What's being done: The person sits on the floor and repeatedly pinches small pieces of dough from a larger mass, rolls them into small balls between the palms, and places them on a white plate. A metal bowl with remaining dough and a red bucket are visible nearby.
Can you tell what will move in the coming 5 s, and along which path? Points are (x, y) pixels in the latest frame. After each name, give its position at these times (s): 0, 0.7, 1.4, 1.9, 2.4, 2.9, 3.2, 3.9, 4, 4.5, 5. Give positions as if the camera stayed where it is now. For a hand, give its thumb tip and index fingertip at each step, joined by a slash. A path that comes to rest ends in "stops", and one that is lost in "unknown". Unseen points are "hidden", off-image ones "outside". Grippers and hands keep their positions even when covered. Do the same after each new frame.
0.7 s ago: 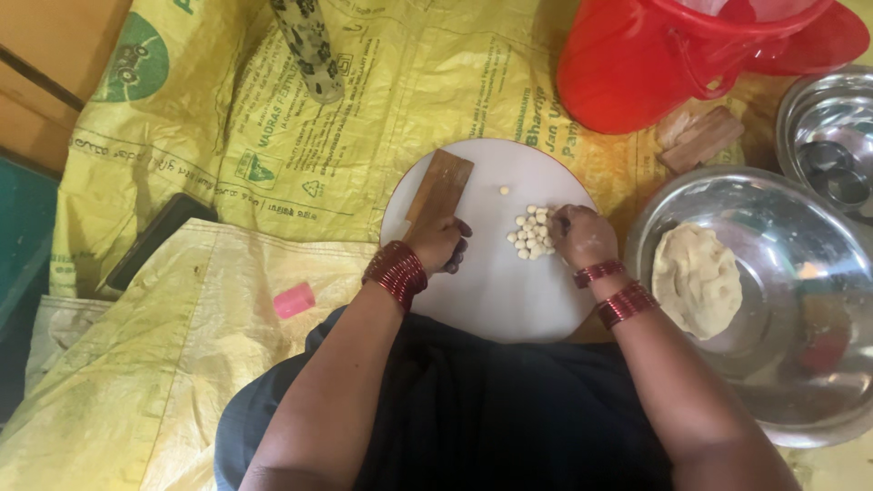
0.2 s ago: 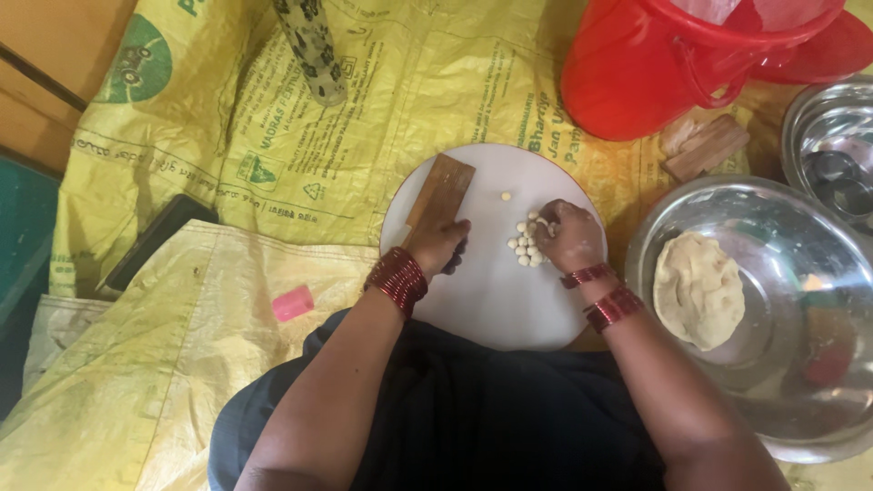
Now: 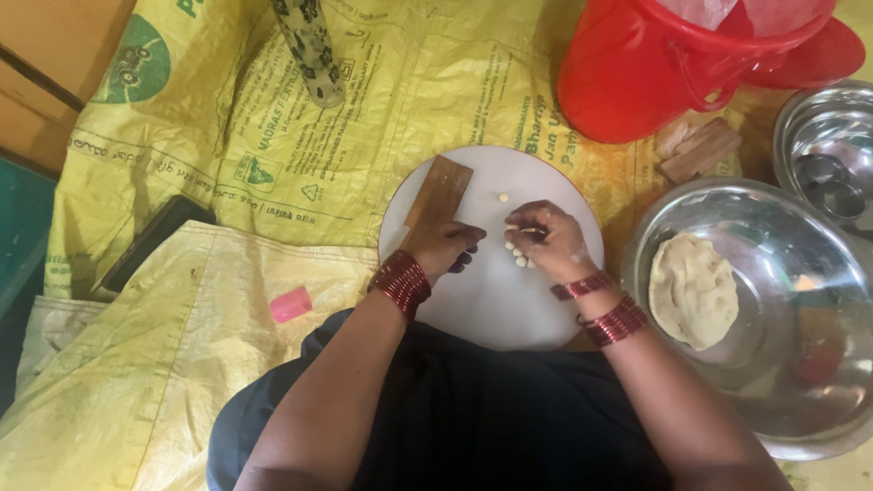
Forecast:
small dough ball: hidden (498, 249) (566, 254) (557, 217) (522, 223) hidden hidden hidden hidden hidden hidden
small dough ball: hidden hidden hidden hidden hidden (498, 249) (502, 251) (598, 225) (579, 237) (578, 236) hidden
left hand: (479, 234)/(484, 241) (491, 249)/(488, 257) (467, 243)/(475, 239) (473, 235)/(478, 243) (482, 233)/(487, 240) (492, 250)/(486, 260) (491, 251)/(486, 261) (462, 239)/(474, 238) (466, 244)/(480, 239) (471, 229)/(479, 240) (496, 246)/(498, 253)
right hand: (510, 235)/(513, 224) (495, 256)/(497, 223) (567, 266)/(570, 257) (567, 221)/(553, 206) (518, 231)/(518, 221) (492, 260)/(488, 221) (495, 261)/(501, 223) (597, 225)/(604, 216) (581, 238)/(590, 233) (583, 233)/(576, 230) (503, 257)/(506, 229)

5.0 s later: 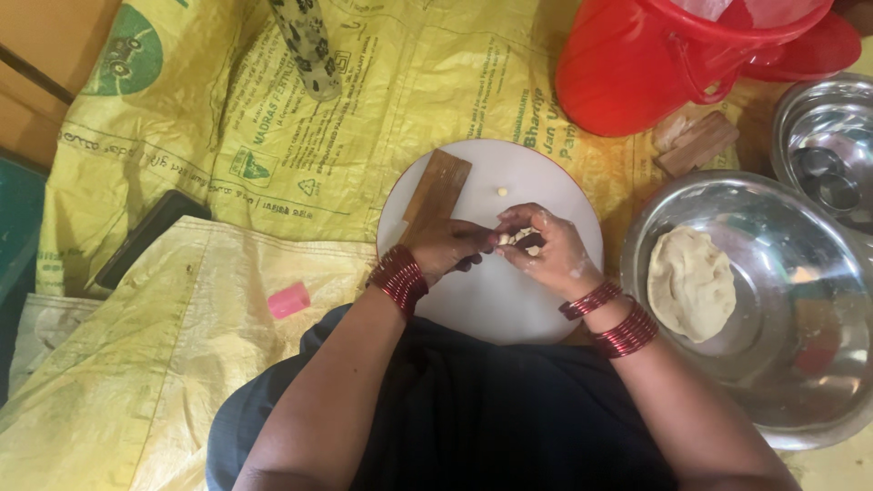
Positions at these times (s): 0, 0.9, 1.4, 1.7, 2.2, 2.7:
small dough ball: (503, 239) (589, 207) (571, 215) (572, 219) (542, 223) hidden
left hand: (493, 239)/(494, 246) (473, 225)/(478, 234) (473, 240)/(484, 238) (460, 232)/(479, 229) (483, 236)/(487, 245) (498, 245)/(494, 257)
right hand: (500, 250)/(503, 223) (591, 211)/(590, 200) (566, 217)/(573, 213) (572, 218)/(576, 211) (543, 236)/(542, 218) (501, 260)/(498, 234)

